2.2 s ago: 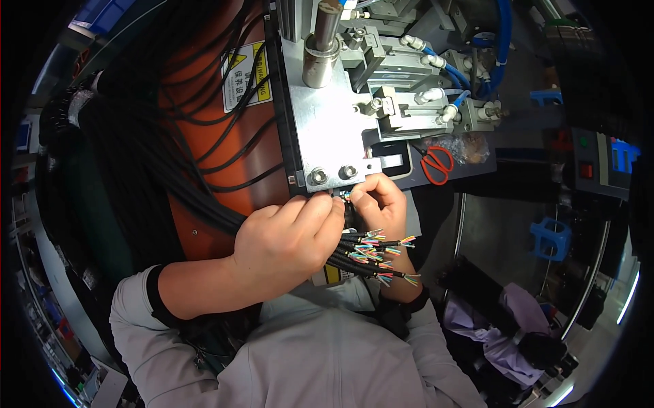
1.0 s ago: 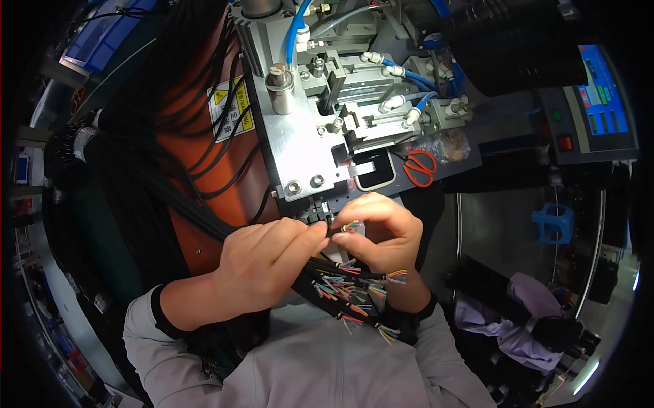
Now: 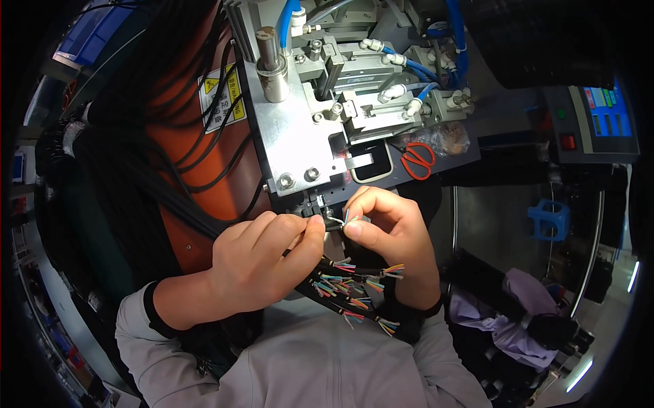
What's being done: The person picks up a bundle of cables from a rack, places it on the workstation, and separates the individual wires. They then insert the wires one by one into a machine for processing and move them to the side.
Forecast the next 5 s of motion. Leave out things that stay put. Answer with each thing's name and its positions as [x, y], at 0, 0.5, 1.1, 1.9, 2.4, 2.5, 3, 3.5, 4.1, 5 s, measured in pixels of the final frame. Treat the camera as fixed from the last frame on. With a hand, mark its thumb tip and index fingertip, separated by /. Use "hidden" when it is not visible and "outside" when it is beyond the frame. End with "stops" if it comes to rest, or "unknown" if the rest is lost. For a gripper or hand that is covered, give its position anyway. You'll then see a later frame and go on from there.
left hand: [301, 240]/[317, 219] [302, 234]/[314, 210] [299, 225]/[306, 206] [317, 243]/[323, 216] [312, 240]/[309, 222] [315, 238]/[312, 217] [309, 232]/[307, 215] [309, 248]/[319, 220] [304, 239]/[317, 211] [303, 226]/[307, 213]
right hand: [342, 228]/[352, 228] [333, 200]/[339, 203] [328, 194]/[335, 199] [340, 234]/[343, 217] [328, 228]/[327, 209] [323, 225]/[325, 206] [321, 226]/[329, 210] [342, 232]/[340, 220] [336, 200]/[340, 199] [333, 198]/[338, 198]

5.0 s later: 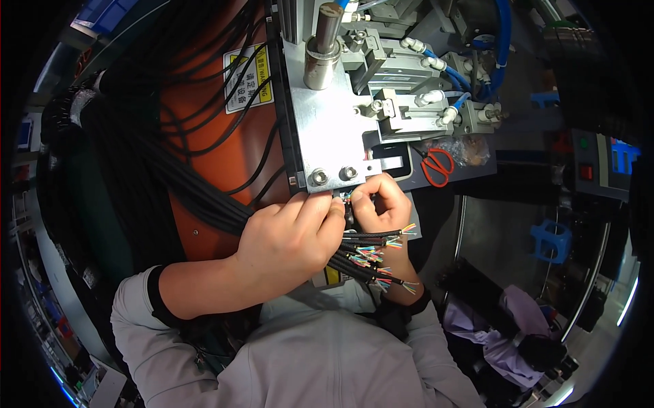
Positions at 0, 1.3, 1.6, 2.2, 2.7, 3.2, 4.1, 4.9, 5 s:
left hand: [319, 222]/[325, 210] [336, 248]/[340, 227] [335, 243]/[334, 226] [327, 248]/[327, 226] [326, 261]/[338, 219] [326, 248]/[344, 215] [326, 235]/[327, 221] [322, 259]/[338, 237] [321, 260]/[341, 236]
right hand: [351, 197]/[356, 197] [367, 231]/[379, 217] [354, 230]/[377, 208] [358, 225]/[371, 217] [360, 230]/[375, 225] [363, 213]/[371, 208] [355, 223]/[368, 212] [359, 246]/[370, 232] [360, 248]/[374, 236]

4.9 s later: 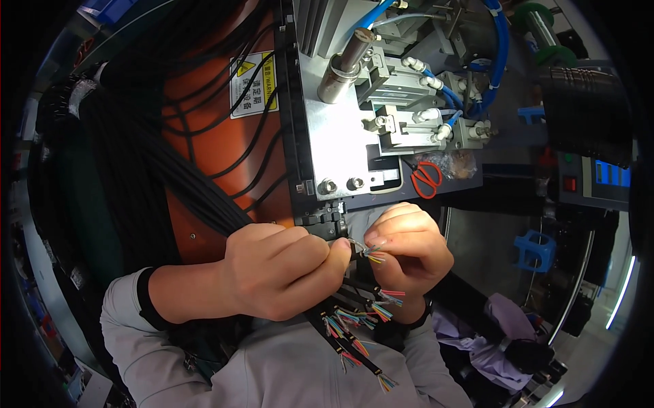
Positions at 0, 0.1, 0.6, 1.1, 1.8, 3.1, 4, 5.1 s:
bundle of black cables with colored wire ends: [209, 204] [210, 204] [209, 205] [212, 208] [210, 217] [191, 197] [208, 204] [206, 212]
left hand: [324, 264]/[341, 244] [323, 265]/[345, 242] [320, 264]/[336, 245] [319, 251]/[342, 225] [317, 237]/[325, 221] [303, 230]/[314, 207] [322, 239]/[332, 228] [318, 233]/[330, 215]
right hand: [361, 252]/[373, 239] [361, 254]/[377, 242] [346, 250]/[366, 243] [358, 245]/[368, 234] [349, 209]/[355, 210] [353, 239]/[360, 225] [353, 231]/[373, 227] [347, 208]/[352, 207]

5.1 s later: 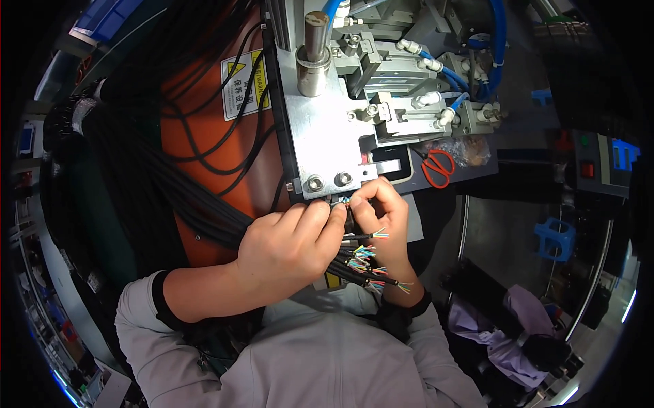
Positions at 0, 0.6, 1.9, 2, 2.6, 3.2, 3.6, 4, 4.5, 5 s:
left hand: [320, 228]/[331, 209] [303, 232]/[308, 213] [327, 255]/[335, 218] [327, 252]/[337, 219] [317, 229]/[329, 208] [303, 226]/[308, 213] [340, 249]/[344, 223] [337, 243]/[337, 222] [323, 247]/[330, 214] [318, 237]/[336, 212]
right hand: [351, 201]/[356, 199] [348, 238]/[355, 223] [357, 228]/[367, 220] [360, 224]/[369, 219] [350, 198]/[357, 200] [348, 202]/[356, 200] [351, 240]/[361, 226] [348, 227]/[366, 216] [356, 220]/[372, 214] [354, 203]/[361, 204]

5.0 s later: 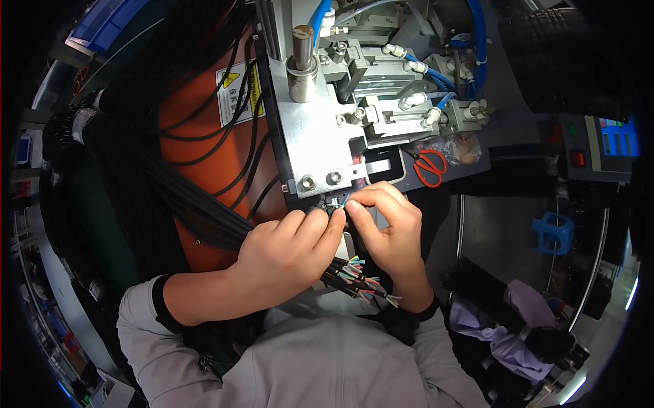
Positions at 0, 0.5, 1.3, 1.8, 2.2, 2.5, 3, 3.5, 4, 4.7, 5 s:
bundle of black cables with colored wire ends: [204, 214] [205, 213] [202, 210] [204, 204] [199, 204] [204, 203] [206, 211] [204, 215] [199, 208] [201, 191] [199, 199]
left hand: [315, 238]/[332, 213] [314, 230]/[326, 208] [310, 240]/[320, 222] [329, 249]/[337, 223] [328, 245]/[331, 222] [320, 241]/[324, 230] [314, 246]/[335, 220] [312, 231]/[325, 208] [302, 232]/[309, 214] [319, 248]/[334, 213] [324, 251]/[338, 217]
right hand: [349, 205]/[356, 205] [346, 201]/[350, 201] [332, 254]/[335, 243] [358, 238]/[372, 221] [345, 230]/[366, 213] [349, 223]/[364, 215] [350, 212]/[358, 210] [346, 200]/[351, 204] [341, 197]/[346, 200] [361, 237]/[371, 223] [333, 247]/[345, 227]

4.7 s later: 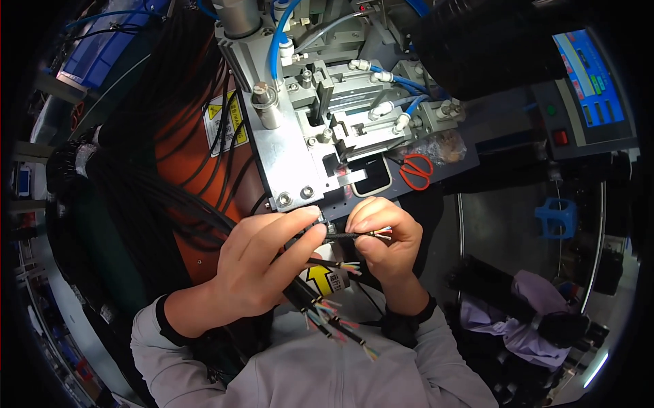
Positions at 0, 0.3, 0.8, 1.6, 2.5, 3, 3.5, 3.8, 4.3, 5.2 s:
bundle of black cables with colored wire ends: [196, 215] [196, 222] [197, 225] [201, 228] [204, 236] [201, 232] [200, 226] [198, 223] [198, 225] [204, 233]
left hand: [307, 258]/[315, 225] [313, 261]/[320, 228] [310, 260]/[310, 244] [303, 258]/[308, 235] [306, 243]/[312, 226] [305, 238]/[311, 221] [299, 245]/[308, 221] [309, 250]/[312, 230] [305, 248]/[303, 235] [304, 247]/[312, 225]
right hand: [345, 245]/[353, 231] [320, 257]/[327, 237] [321, 251]/[331, 238] [335, 232]/[347, 231] [335, 213]/[340, 215] [329, 207]/[335, 206] [330, 255]/[334, 238] [323, 236]/[336, 223] [326, 227]/[337, 222] [336, 219]/[340, 218]

